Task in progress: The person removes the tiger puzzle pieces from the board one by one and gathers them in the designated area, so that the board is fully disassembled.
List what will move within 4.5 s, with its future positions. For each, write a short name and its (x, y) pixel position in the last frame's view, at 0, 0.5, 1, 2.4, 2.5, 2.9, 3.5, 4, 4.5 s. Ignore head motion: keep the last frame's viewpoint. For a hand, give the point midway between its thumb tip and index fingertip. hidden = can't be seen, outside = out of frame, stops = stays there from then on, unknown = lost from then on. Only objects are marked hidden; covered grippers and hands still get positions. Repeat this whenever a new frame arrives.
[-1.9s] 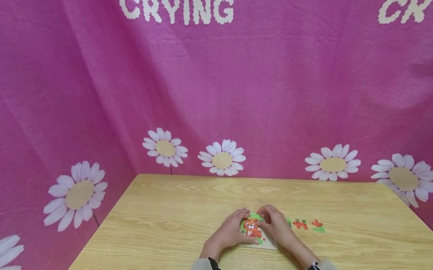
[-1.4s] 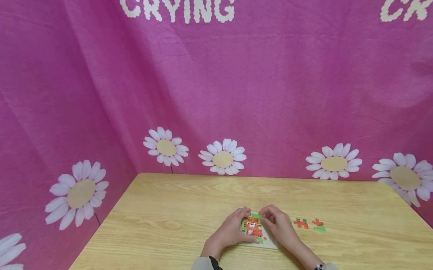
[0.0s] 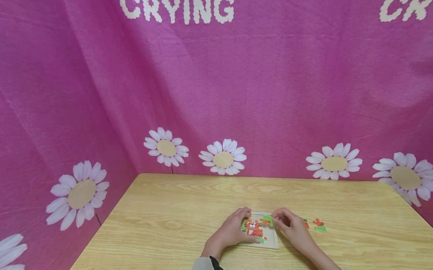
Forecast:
green puzzle edge piece with tiger ear: (267, 221) (273, 223) (279, 226) (288, 235) (288, 236) (288, 236) (289, 237) hidden hidden
right hand: (273, 215) (278, 216) (284, 219) (293, 227) (292, 227) (293, 228) (292, 228) (282, 226) (266, 222)

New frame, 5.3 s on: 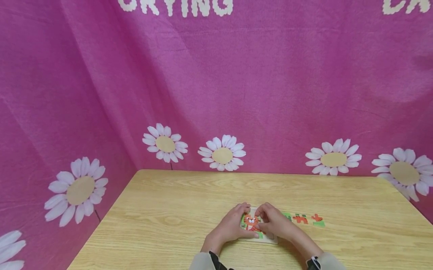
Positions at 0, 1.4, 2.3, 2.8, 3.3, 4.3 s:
orange puzzle piece with tiger face: (254, 224) (256, 223) (262, 223) (268, 225) (276, 226) (291, 230)
right hand: (256, 217) (260, 216) (263, 215) (270, 216) (277, 218) (292, 221)

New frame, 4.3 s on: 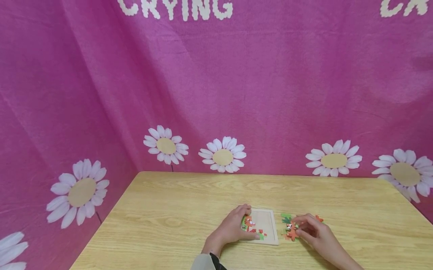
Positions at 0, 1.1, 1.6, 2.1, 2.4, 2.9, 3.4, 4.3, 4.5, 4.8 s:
orange puzzle piece with tiger face: (292, 231) (305, 233) (306, 234) stops
right hand: (293, 222) (306, 224) (307, 224) (307, 226) (307, 225) (305, 224) (282, 224) (261, 228) stops

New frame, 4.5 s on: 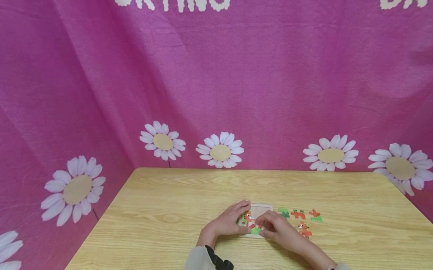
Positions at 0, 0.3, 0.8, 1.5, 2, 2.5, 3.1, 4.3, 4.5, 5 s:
light green puzzle edge piece with tiger paws: (256, 229) (256, 229) (256, 230) (257, 230) (260, 228) (268, 229) (280, 228) (307, 231) (312, 231) (320, 231)
right hand: (258, 223) (257, 223) (257, 224) (259, 221) (261, 219) (269, 219) (280, 218) (306, 220) (310, 221) (318, 221)

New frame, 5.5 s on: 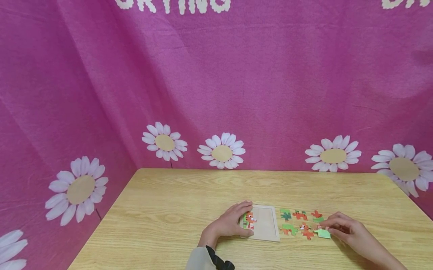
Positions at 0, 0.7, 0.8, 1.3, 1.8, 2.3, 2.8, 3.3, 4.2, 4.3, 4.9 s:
right hand: (321, 222) (321, 223) (321, 223) (305, 221) (279, 219) (268, 218) (255, 212) (252, 210) (250, 205) stops

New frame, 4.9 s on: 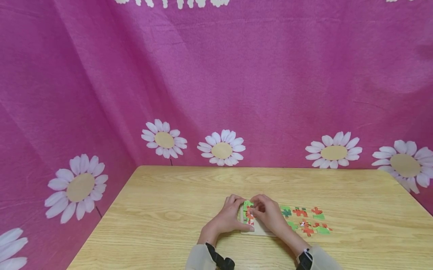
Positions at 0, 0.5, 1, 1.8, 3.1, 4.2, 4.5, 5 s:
green and orange puzzle corner piece: (248, 206) (249, 206) (250, 207) (262, 216) (285, 233) (292, 240) (290, 243) (289, 244)
right hand: (251, 203) (252, 201) (253, 201) (264, 210) (286, 225) (294, 231) (292, 232) (285, 225)

